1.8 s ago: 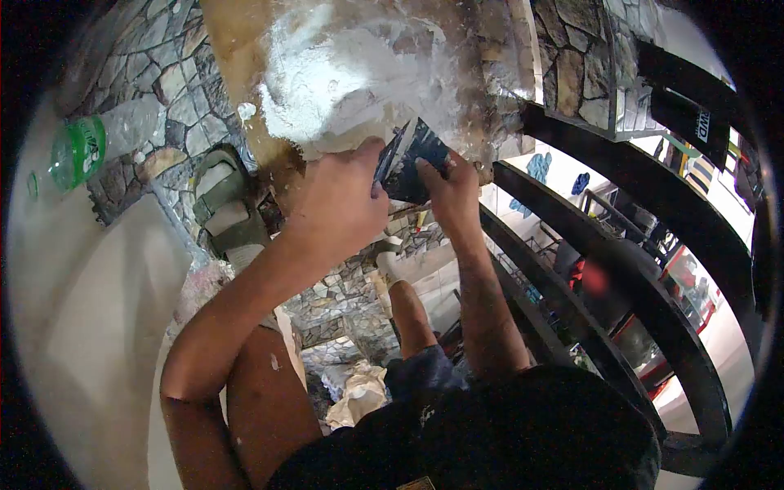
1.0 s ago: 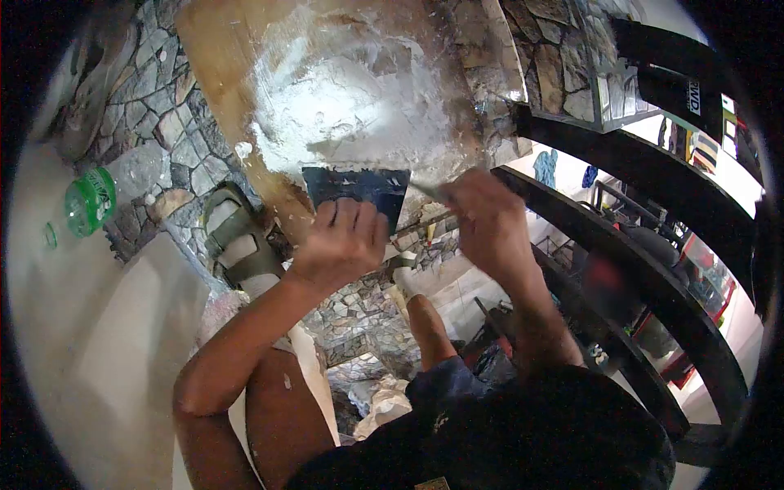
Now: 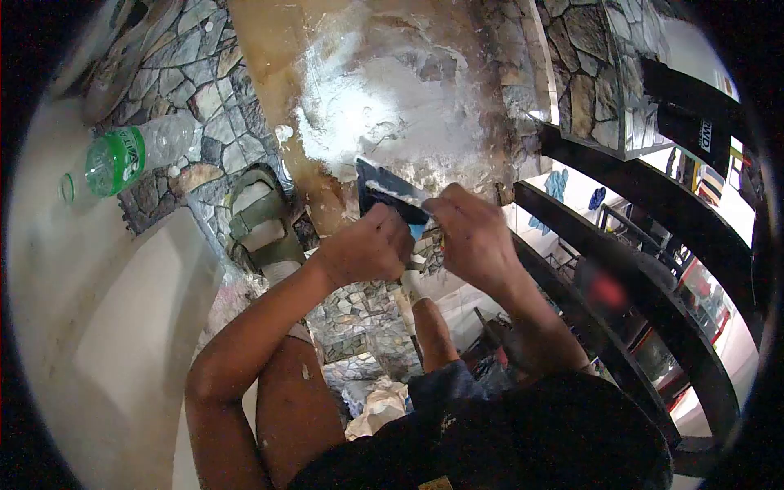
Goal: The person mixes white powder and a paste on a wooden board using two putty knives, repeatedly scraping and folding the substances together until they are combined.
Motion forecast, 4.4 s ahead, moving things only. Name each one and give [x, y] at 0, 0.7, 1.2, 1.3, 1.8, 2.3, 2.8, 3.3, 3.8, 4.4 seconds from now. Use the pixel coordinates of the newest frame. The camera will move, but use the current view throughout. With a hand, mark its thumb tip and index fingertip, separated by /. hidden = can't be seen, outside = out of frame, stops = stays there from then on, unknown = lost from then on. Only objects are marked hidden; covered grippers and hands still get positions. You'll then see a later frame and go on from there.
dark blue putty knife: [387, 196] [390, 208] [362, 159] [391, 159] [387, 140] [389, 126] [379, 120] [369, 113] [361, 160] [354, 169]
dark blue putty knife: [402, 195] [401, 191] [459, 174] [446, 175] [422, 173] [405, 163] [428, 130] [393, 144] [457, 140] [424, 126]
left hand: [393, 246]/[391, 237] [389, 254]/[394, 246] [331, 189]/[331, 178] [362, 181]/[355, 165] [371, 154]/[365, 148] [365, 140]/[366, 132] [390, 153]/[380, 146] [352, 127]/[351, 121] [370, 201]/[366, 199] [333, 193]/[334, 185]
right hand: [443, 228]/[436, 213] [441, 221]/[427, 196] [476, 194]/[475, 188] [464, 210]/[466, 202] [443, 213]/[438, 203] [430, 201]/[418, 193] [434, 186]/[432, 177] [426, 181]/[407, 177] [498, 157]/[494, 151] [476, 134]/[472, 125]

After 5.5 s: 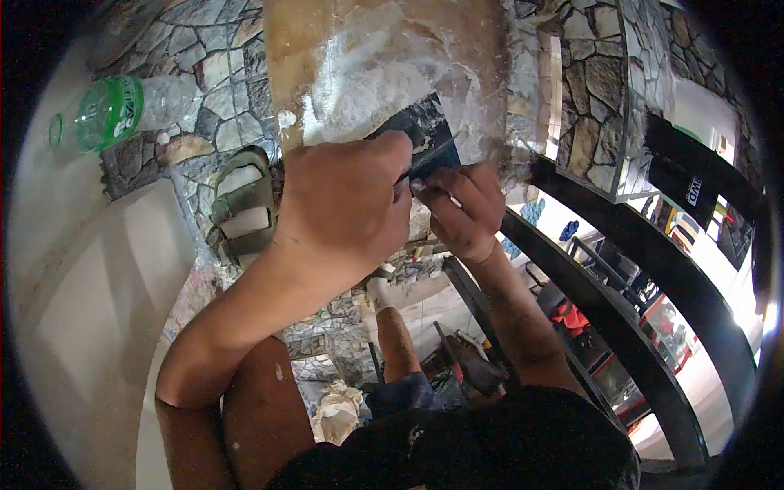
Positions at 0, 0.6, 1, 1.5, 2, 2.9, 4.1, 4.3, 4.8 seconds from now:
dark blue putty knife: [423, 157] [378, 118] [363, 161] [370, 173] [363, 165] [338, 149] [376, 133] [381, 146] [349, 161]
dark blue putty knife: [421, 132] [421, 175] [405, 156] [394, 147] [410, 156] [448, 148] [412, 161] [426, 158] [397, 215]
left hand: [397, 184]/[385, 176] [357, 143]/[350, 137] [381, 215]/[375, 208] [378, 227]/[370, 220] [371, 219]/[366, 208] [319, 157]/[304, 158] [362, 150]/[357, 142] [371, 160]/[363, 149] [341, 154]/[337, 141]
right hand: [432, 209]/[430, 196] [458, 201]/[445, 191] [450, 201]/[437, 178] [417, 161]/[413, 141] [448, 188]/[442, 157] [481, 187]/[477, 179] [421, 180]/[436, 161] [434, 174]/[450, 158] [426, 258]/[416, 245]

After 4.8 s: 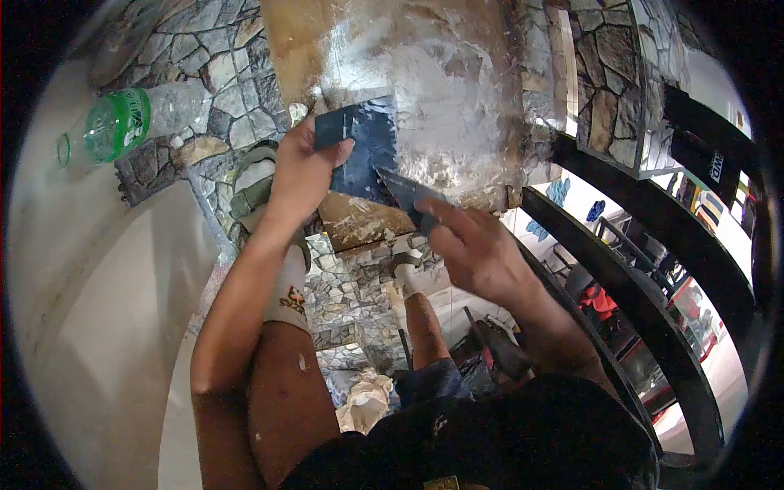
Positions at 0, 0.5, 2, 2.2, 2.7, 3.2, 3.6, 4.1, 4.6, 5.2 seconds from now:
dark blue putty knife: [361, 147] [338, 165] [332, 220] stops
dark blue putty knife: [413, 198] [492, 155] [422, 154] [408, 151] [405, 144] [387, 137] [397, 137] [393, 117] [420, 91] [411, 84]
left hand: [353, 141]/[347, 128] [324, 173]/[317, 153] [322, 227]/[305, 193] [325, 226]/[311, 194] [326, 226]/[314, 197] [326, 231]/[316, 200] [324, 226]/[311, 197] [326, 223]/[317, 202] stops
right hand: [445, 241]/[434, 229] [507, 170]/[520, 159] [442, 186]/[431, 170] [445, 172]/[424, 155] [443, 150]/[424, 139] [421, 147]/[397, 141] [441, 146]/[414, 135] [426, 128]/[399, 116] [440, 119]/[414, 102] [443, 96]/[417, 85]

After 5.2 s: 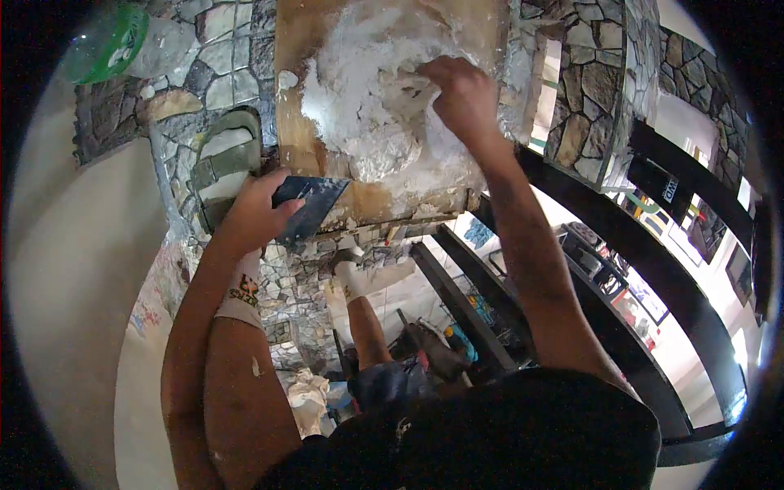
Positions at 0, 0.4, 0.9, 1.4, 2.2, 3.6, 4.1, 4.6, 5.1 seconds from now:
dark blue putty knife: [310, 203] [308, 204] [308, 203] [307, 203] [306, 205] [411, 132] [416, 107] [428, 137] [377, 106]
dark blue putty knife: [414, 76] [398, 89] [414, 67] [421, 65] [410, 92] [428, 173] [447, 157] [446, 127] [452, 164]
left hand: [304, 206]/[292, 181] [296, 204]/[288, 177] [300, 208]/[289, 179] [300, 206]/[289, 171] [292, 202]/[286, 174] [399, 140]/[389, 122] [411, 113]/[399, 102] [425, 141]/[420, 133] [363, 79]/[351, 70]
right hand: [442, 93]/[420, 77] [429, 95]/[408, 80] [434, 82]/[419, 67] [446, 86]/[425, 70] [438, 106]/[414, 90] [438, 161]/[439, 154] [456, 167]/[467, 156] [449, 136]/[464, 132] [461, 192]/[467, 170]

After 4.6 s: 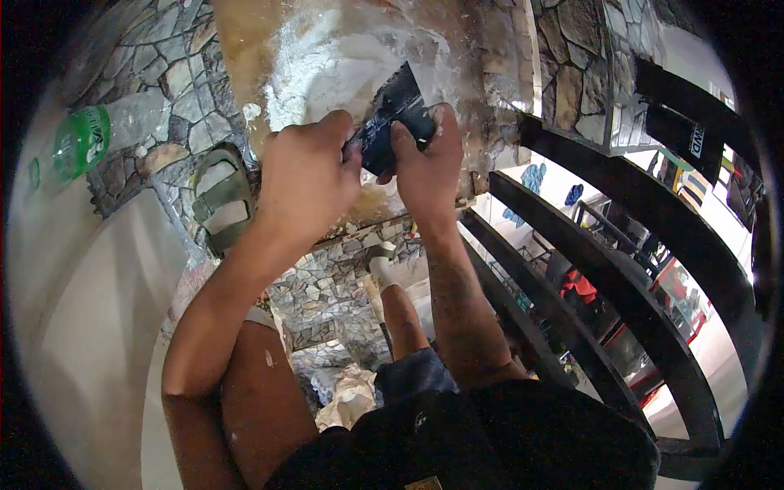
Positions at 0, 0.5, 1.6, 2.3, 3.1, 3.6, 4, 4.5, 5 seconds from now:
dark blue putty knife: [354, 142] [317, 120] hidden [328, 129] [353, 161] [323, 129] [315, 184] [310, 226] [309, 225]
dark blue putty knife: [394, 119] [398, 160] [393, 112] [444, 154] [390, 154] [449, 123] [391, 134] [450, 110] [370, 103]
left hand: [352, 147]/[343, 141] [294, 99]/[284, 94] [347, 131]/[343, 125] [318, 161]/[315, 156] [356, 218]/[349, 205] [302, 148]/[294, 138] [340, 127]/[348, 102] [296, 224]/[289, 205] [294, 222]/[289, 194]
right hand: [397, 129]/[418, 118] [416, 188]/[414, 163] [404, 173]/[396, 154] [471, 175]/[466, 152] [424, 156]/[411, 142] [493, 137]/[487, 125] [416, 175]/[406, 163] [459, 100]/[472, 101] [393, 119]/[389, 105]

